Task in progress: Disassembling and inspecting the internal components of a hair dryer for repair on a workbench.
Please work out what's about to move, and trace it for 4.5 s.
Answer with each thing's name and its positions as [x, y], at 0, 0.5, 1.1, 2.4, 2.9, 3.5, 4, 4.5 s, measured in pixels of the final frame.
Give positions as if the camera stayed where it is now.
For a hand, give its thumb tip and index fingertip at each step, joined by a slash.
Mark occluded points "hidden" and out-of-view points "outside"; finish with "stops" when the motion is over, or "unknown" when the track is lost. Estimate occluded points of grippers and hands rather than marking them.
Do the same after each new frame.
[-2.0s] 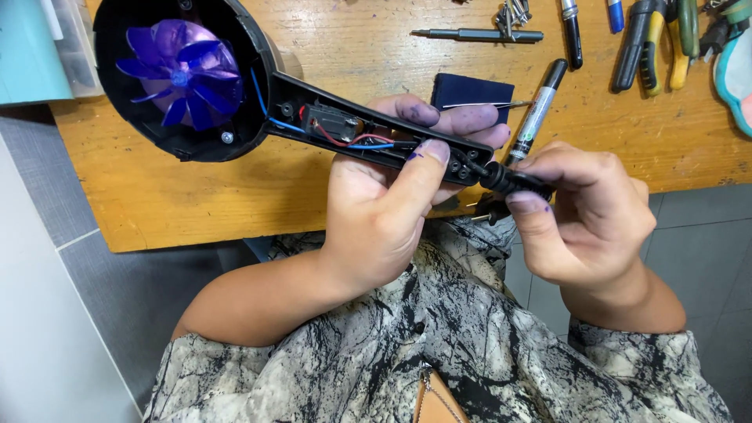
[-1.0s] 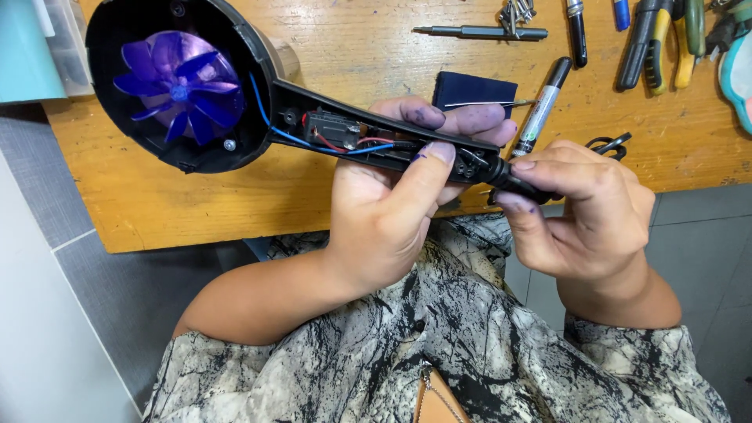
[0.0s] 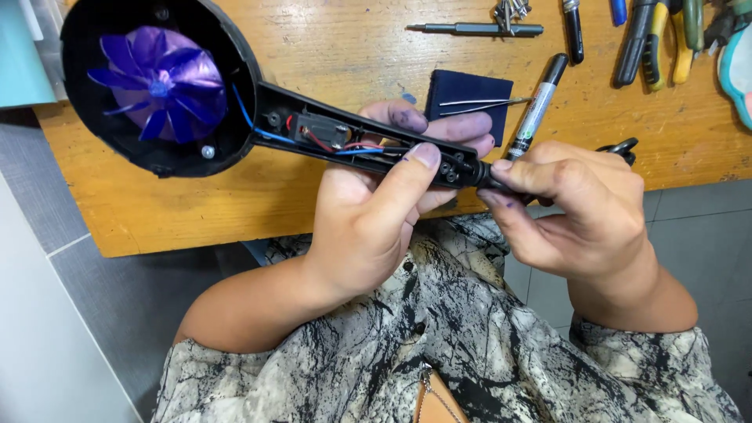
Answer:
opened black hair dryer body with purple fan: [254, 113] [258, 115] [256, 52] [242, 37] [245, 48] [271, 46] [288, 48] [301, 36]
left hand: [427, 153]/[415, 133] [446, 186]/[459, 118] [445, 159]/[454, 99] [416, 145]/[432, 89] [464, 171]/[448, 113] [466, 177]/[462, 108] [473, 183]/[471, 115] [474, 184]/[472, 114]
right hand: [485, 187]/[503, 174] [512, 187]/[526, 161] [505, 178]/[526, 150] [497, 187]/[526, 166] [511, 221]/[543, 150] [463, 187]/[464, 150] [475, 200]/[485, 156] [473, 200]/[482, 157]

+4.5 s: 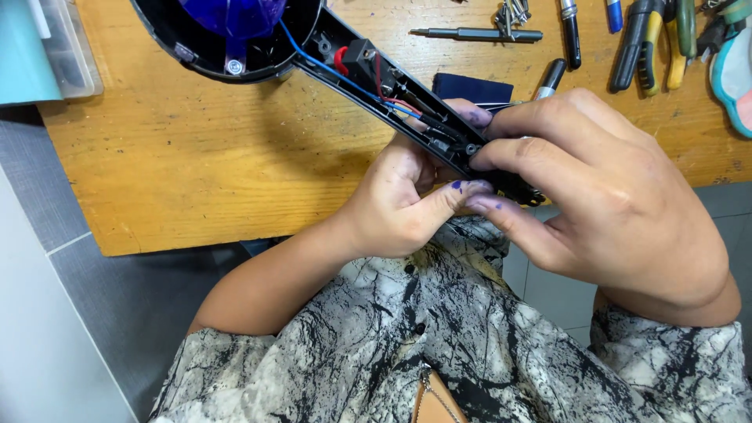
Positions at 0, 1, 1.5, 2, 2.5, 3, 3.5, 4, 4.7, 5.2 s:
opened black hair dryer body with purple fan: [309, 39] [311, 45] [335, 71] [322, 44] [323, 51] [341, 62] [346, 74] [341, 75] [370, 84] [343, 82]
left hand: [476, 184]/[475, 115] [441, 186]/[467, 113] [441, 209]/[447, 199] [428, 199]/[391, 130] [424, 203]/[400, 134] [429, 209]/[413, 145] [429, 211]/[412, 152] [427, 209]/[409, 153] [435, 211]/[423, 154] [422, 201]/[410, 143]
right hand: [476, 199]/[485, 157] [462, 231]/[448, 148] [407, 114]/[363, 76] [426, 104]/[367, 66] [445, 113]/[355, 65] [467, 164]/[367, 81] [412, 123]/[377, 94] [384, 107]/[373, 82] [439, 125]/[410, 103] [419, 135]/[373, 84]

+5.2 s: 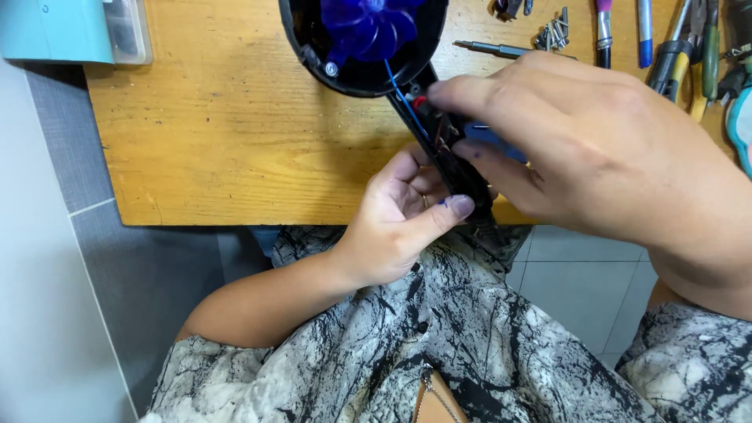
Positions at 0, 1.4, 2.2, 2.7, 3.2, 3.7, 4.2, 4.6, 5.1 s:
opened black hair dryer body with purple fan: [409, 82] [431, 94] [438, 80] [426, 107] [423, 109] [424, 78] [419, 63] [417, 66] [413, 65]
left hand: [464, 205]/[458, 148] [483, 204]/[473, 151] [475, 186]/[476, 150] [477, 195]/[475, 151] [459, 202]/[419, 161] [426, 130]/[486, 78] [434, 112]/[418, 134] [435, 110]/[433, 132] [444, 107]/[421, 130]
right hand: [479, 141]/[447, 88] [489, 164]/[501, 162] [487, 178]/[492, 136] [479, 177]/[489, 164] [475, 178]/[480, 171] [474, 172]/[482, 166] stops

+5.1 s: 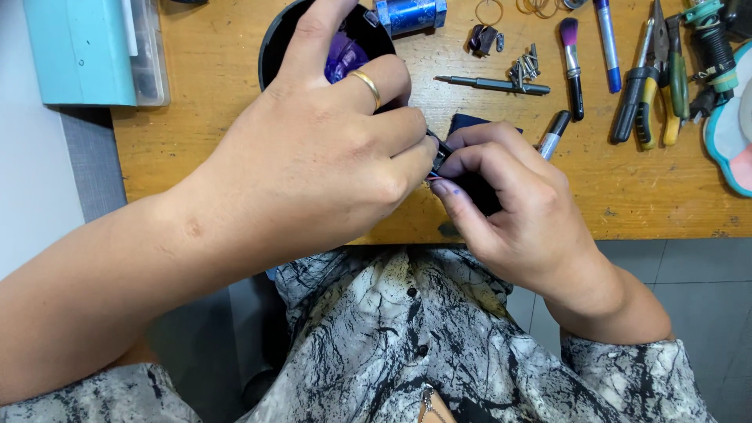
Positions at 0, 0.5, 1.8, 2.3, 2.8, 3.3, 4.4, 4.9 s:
opened black hair dryer body with purple fan: [378, 92] [378, 89] [379, 152] [359, 183] [372, 155] [398, 122] [325, 77] [355, 60]
left hand: [404, 125]/[387, 146] [426, 123]/[396, 151] [402, 243]/[408, 210] [398, 222]/[392, 180] [401, 202]/[414, 149] [434, 178]/[434, 125] [372, 137]/[363, 79] [396, 114]/[392, 66]
right hand: [441, 184]/[451, 174] [447, 182]/[455, 172] [439, 208]/[447, 195] [407, 234]/[415, 219] [427, 206]/[437, 196] [468, 179]/[471, 173] unknown

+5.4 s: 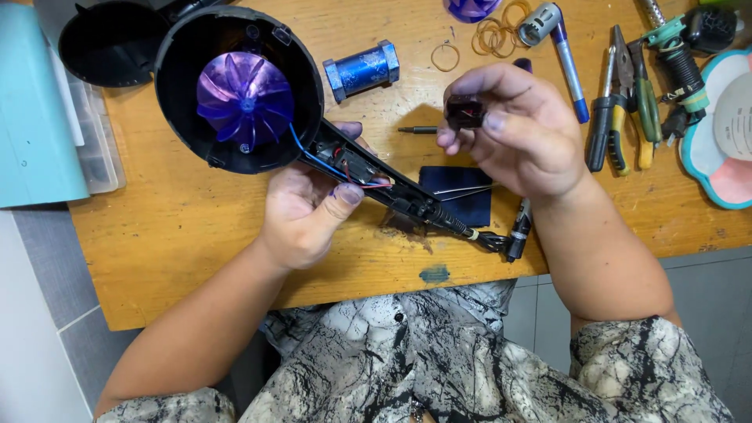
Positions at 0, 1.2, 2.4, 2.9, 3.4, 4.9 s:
small dark switch component: [464, 113] [444, 126] [480, 119] [465, 96] [460, 109] [461, 106]
right hand: [487, 124]/[458, 86] [447, 139]/[443, 109] [506, 119]/[476, 86] [472, 118]/[449, 94] [462, 130]/[450, 113] [476, 120]/[433, 75]

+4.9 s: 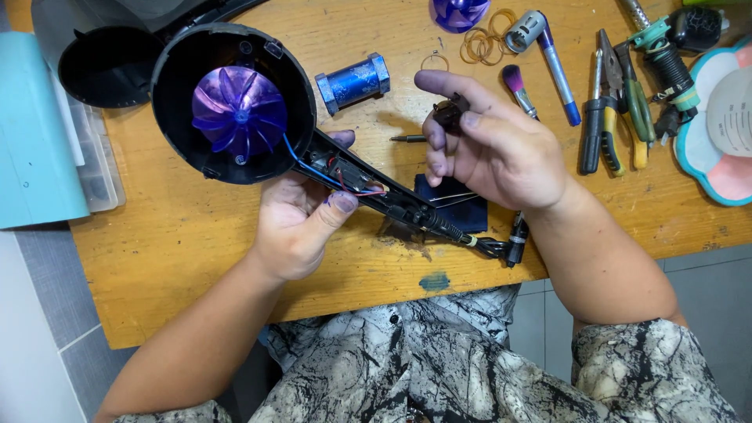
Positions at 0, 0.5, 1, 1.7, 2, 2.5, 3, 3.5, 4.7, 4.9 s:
small dark switch component: [450, 113] [461, 103] [481, 110] [459, 101] [462, 108] [468, 107] [469, 109] [462, 110] [474, 113] [477, 111]
right hand: [465, 126]/[422, 84] [469, 110]/[441, 103] [507, 97]/[458, 114] [471, 122]/[433, 102] [481, 116]/[437, 107] [485, 104]/[444, 116] [484, 109]/[447, 120] [484, 105]/[436, 118] [499, 115]/[449, 125] [500, 112]/[451, 126]

